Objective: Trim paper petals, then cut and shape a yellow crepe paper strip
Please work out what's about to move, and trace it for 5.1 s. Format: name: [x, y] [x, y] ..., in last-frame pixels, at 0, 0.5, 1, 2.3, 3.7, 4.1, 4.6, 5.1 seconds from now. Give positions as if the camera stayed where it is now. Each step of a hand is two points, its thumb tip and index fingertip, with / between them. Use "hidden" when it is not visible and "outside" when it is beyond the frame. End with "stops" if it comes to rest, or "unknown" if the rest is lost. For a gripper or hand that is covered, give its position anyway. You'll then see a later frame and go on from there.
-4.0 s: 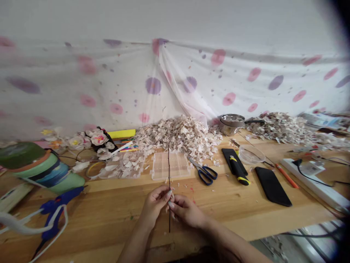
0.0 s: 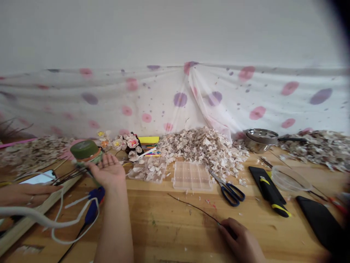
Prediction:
bunch of brown wire stems: [63, 178] hidden hidden [197, 181] [312, 150] [301, 173] [294, 171] [296, 169]
right hand: [220, 226]/[219, 231] [220, 225]/[219, 230] [221, 225]/[219, 230] [183, 176]/[183, 181] [294, 158]/[293, 160] [297, 172]/[297, 172] [289, 176]/[289, 176] [289, 173]/[288, 173]

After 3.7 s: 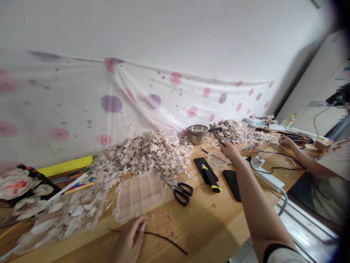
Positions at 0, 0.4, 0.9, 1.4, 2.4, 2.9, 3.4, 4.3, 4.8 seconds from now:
bunch of brown wire stems: [220, 139] [220, 156] [218, 156] [218, 155] [224, 158] stops
yellow crepe paper strip: [205, 167] [205, 167] [205, 167] [205, 167] [205, 167] [205, 167] [205, 167] [208, 161] [208, 159]
black and yellow utility knife: [211, 180] [211, 180] [211, 180] [211, 180] [211, 180] [211, 180] [213, 184] [204, 190] [204, 190]
round clear plastic dish: [218, 161] [218, 161] [218, 161] [218, 161] [211, 155] [208, 152] stops
right hand: [216, 144]/[216, 146] [220, 152]/[221, 152] [218, 157]/[218, 157] [217, 154]/[217, 155] [216, 150]/[215, 149] [213, 153]/[216, 153] [205, 178]/[212, 173] [208, 161]/[210, 160] [208, 158]/[210, 157]

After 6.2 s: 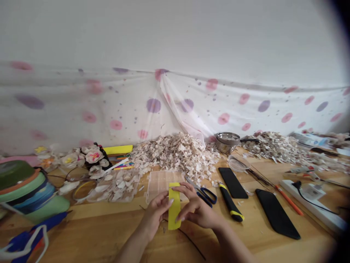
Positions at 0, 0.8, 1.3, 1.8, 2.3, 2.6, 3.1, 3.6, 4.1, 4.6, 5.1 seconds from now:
single brown wire stem: [180, 231] [180, 231] [180, 231] [180, 231] [180, 231] [180, 231] [195, 235] [151, 214] [148, 213] stops
yellow crepe paper strip: [174, 206] [175, 197] [176, 195] [175, 198] [174, 199] [173, 200] [190, 198] [194, 197] [185, 207] [183, 215] [183, 214]
left hand: [173, 200]/[176, 191] [179, 206]/[180, 200] [176, 205]/[173, 190] [177, 202]/[179, 198] [175, 200]/[176, 203] [173, 203]/[175, 200] [185, 231]/[193, 230] [164, 208]/[176, 200] [167, 203]/[173, 202] [169, 203]/[169, 206] [171, 203]/[172, 205]
right hand: [179, 219]/[177, 222] [179, 201]/[180, 202] [180, 200]/[182, 203] [179, 202]/[182, 205] [178, 203]/[180, 205] [179, 203]/[180, 205] [192, 188]/[191, 189] [196, 187]/[194, 189] [181, 201]/[182, 198] [178, 210]/[174, 203] [178, 207]/[173, 202]

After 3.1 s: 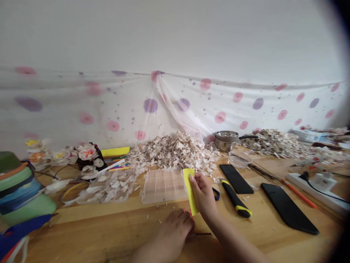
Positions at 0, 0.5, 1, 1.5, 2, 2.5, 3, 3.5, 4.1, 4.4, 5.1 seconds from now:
single brown wire stem: [198, 234] [146, 208] [142, 205] [141, 201] [140, 202] [143, 201] [138, 204] [140, 203] [139, 203] [139, 211] [139, 220]
yellow crepe paper strip: [190, 191] [194, 190] [185, 201] [182, 209] [182, 208] [184, 211] [180, 199] [182, 204] [184, 200] [185, 197] [182, 220]
left hand: [186, 231]/[195, 230] [161, 203]/[175, 195] [164, 196]/[171, 196] [166, 193]/[167, 198] [168, 194]/[170, 197] [169, 194]/[171, 198] [166, 196]/[170, 192] [168, 195]/[172, 194] [165, 196]/[170, 196] [166, 207]/[171, 214] [181, 197]/[184, 196]
right hand: [190, 176]/[190, 180] [195, 174]/[193, 180] [179, 190]/[180, 189] [175, 199]/[172, 194] [176, 196]/[171, 193] [183, 194]/[174, 193] [180, 194]/[173, 188] [179, 192]/[174, 189] [181, 186]/[180, 189] [185, 180]/[182, 186] [177, 189]/[174, 192]

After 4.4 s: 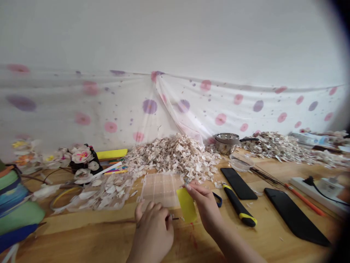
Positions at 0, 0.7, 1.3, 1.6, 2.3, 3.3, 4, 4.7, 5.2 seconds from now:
single brown wire stem: [135, 221] [136, 234] stops
yellow crepe paper strip: [186, 205] [183, 231] [175, 225] [173, 225] [179, 225] [180, 224] [177, 221] stops
left hand: [165, 215]/[171, 223] [181, 205]/[185, 203] [179, 202]/[181, 207] [178, 202]/[179, 208] [181, 205]/[184, 212] [182, 205]/[187, 209] [182, 207]/[182, 209] [179, 208]/[183, 208] [179, 210]/[182, 216]
right hand: [186, 186]/[183, 193] [177, 196]/[174, 199] [176, 196]/[176, 201] [177, 195]/[178, 202] [180, 201]/[177, 198] [182, 200]/[180, 204] [182, 200]/[177, 201] [182, 203]/[179, 202] [182, 207]/[180, 201]

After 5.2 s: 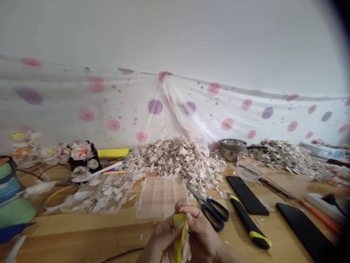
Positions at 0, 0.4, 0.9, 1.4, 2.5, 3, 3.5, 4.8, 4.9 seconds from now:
yellow crepe paper strip: [179, 238] [179, 235] [179, 236] [180, 235] [180, 247] [168, 228] [175, 245] [164, 232] [164, 228]
left hand: [183, 224]/[186, 230] [183, 219]/[184, 226] [183, 217]/[184, 219] [185, 215]/[184, 220] [183, 216]/[181, 211] [180, 211]/[177, 210] [185, 216]/[181, 212] [181, 222]/[175, 224] [176, 221]/[172, 222]
right hand: [186, 219]/[183, 212] [185, 213]/[182, 211] [182, 208]/[176, 211] [184, 207]/[177, 210] [182, 206]/[177, 213] [180, 206]/[178, 211] [181, 207]/[183, 219] [180, 209]/[184, 220] [181, 206]/[184, 218]

